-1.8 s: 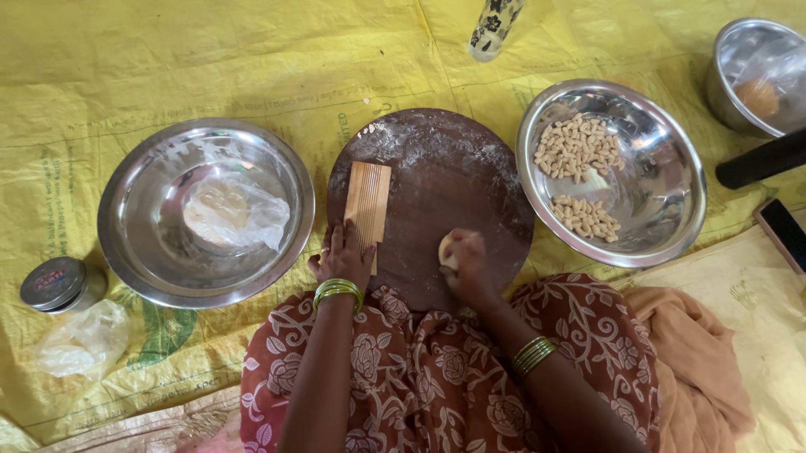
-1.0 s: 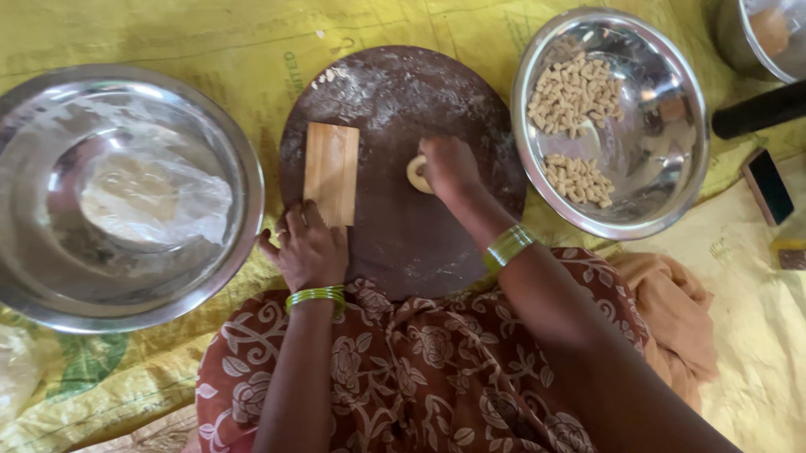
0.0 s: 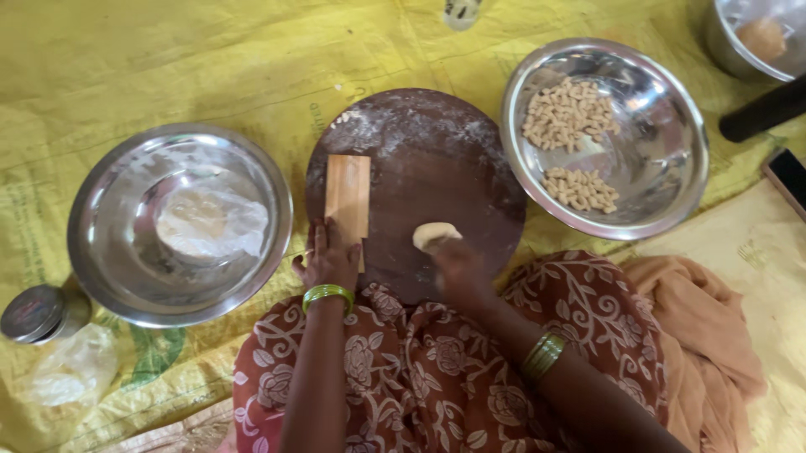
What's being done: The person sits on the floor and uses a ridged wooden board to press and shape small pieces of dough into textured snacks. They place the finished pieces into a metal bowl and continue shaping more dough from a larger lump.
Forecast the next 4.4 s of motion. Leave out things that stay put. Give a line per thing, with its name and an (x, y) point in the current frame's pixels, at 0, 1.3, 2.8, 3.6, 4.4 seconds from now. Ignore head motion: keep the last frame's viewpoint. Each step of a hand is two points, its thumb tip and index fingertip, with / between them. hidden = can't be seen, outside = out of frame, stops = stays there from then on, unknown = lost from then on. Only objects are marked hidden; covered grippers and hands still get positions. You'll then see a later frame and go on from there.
small lump of dough: (437, 237) hidden (409, 168) (407, 179) (424, 257)
right hand: (443, 258)/(433, 242) (391, 166)/(402, 136) (373, 116)/(413, 93) (395, 138)/(417, 109) (465, 254)/(433, 240)

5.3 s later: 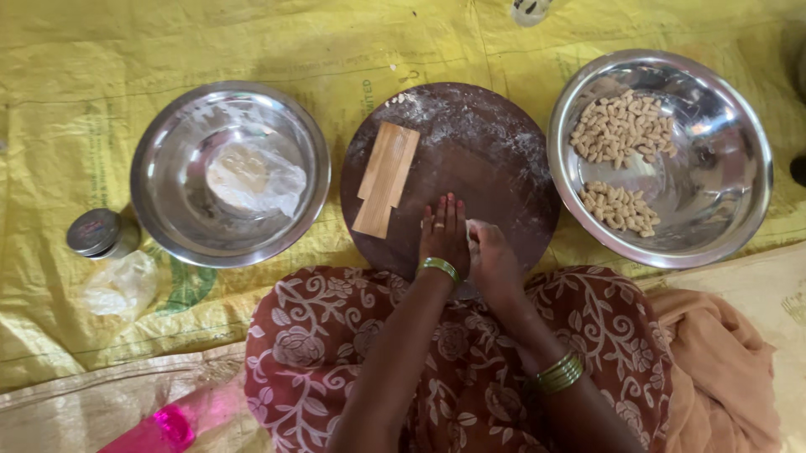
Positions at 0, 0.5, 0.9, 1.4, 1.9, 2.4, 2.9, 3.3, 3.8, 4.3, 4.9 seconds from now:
small lump of dough: (466, 233) (476, 208) (457, 190) (457, 183) (465, 212) (458, 226) (455, 235) (445, 224) (450, 210) (451, 205) (446, 198)
left hand: (471, 242)/(458, 200) (484, 186)/(467, 154) (488, 149)/(469, 110) (487, 137)/(467, 92) (483, 197)/(459, 151) (480, 234)/(468, 189) (459, 248)/(458, 205) (469, 226)/(457, 191) (471, 200)/(458, 167) (470, 188)/(454, 152) (467, 167)/(449, 123)
right hand: (472, 240)/(471, 220) (470, 238)/(484, 206) (463, 224)/(486, 187) (474, 210)/(494, 176) (490, 225)/(497, 198) (491, 229)/(499, 209) (480, 235)/(476, 218) (481, 226)/(477, 212) (466, 219)/(475, 200) (461, 219)/(479, 201) (459, 224)/(473, 210)

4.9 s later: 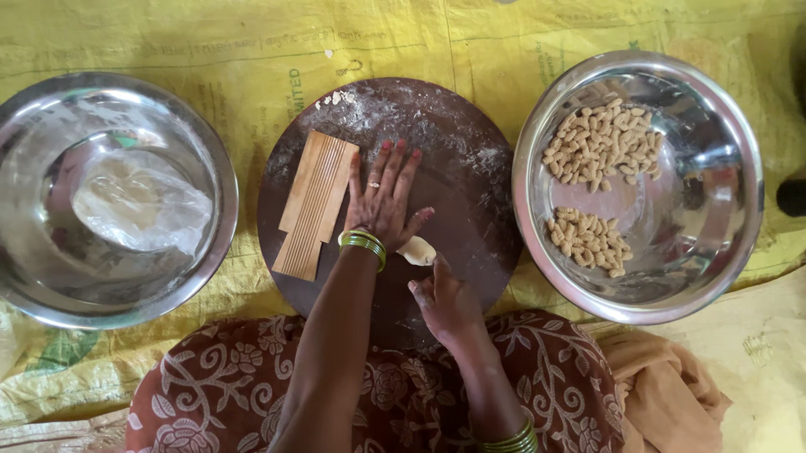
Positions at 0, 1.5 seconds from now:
left hand: (432, 209)/(412, 150) (440, 238)/(434, 182)
right hand: (417, 284)/(436, 260) (386, 308)/(393, 301)

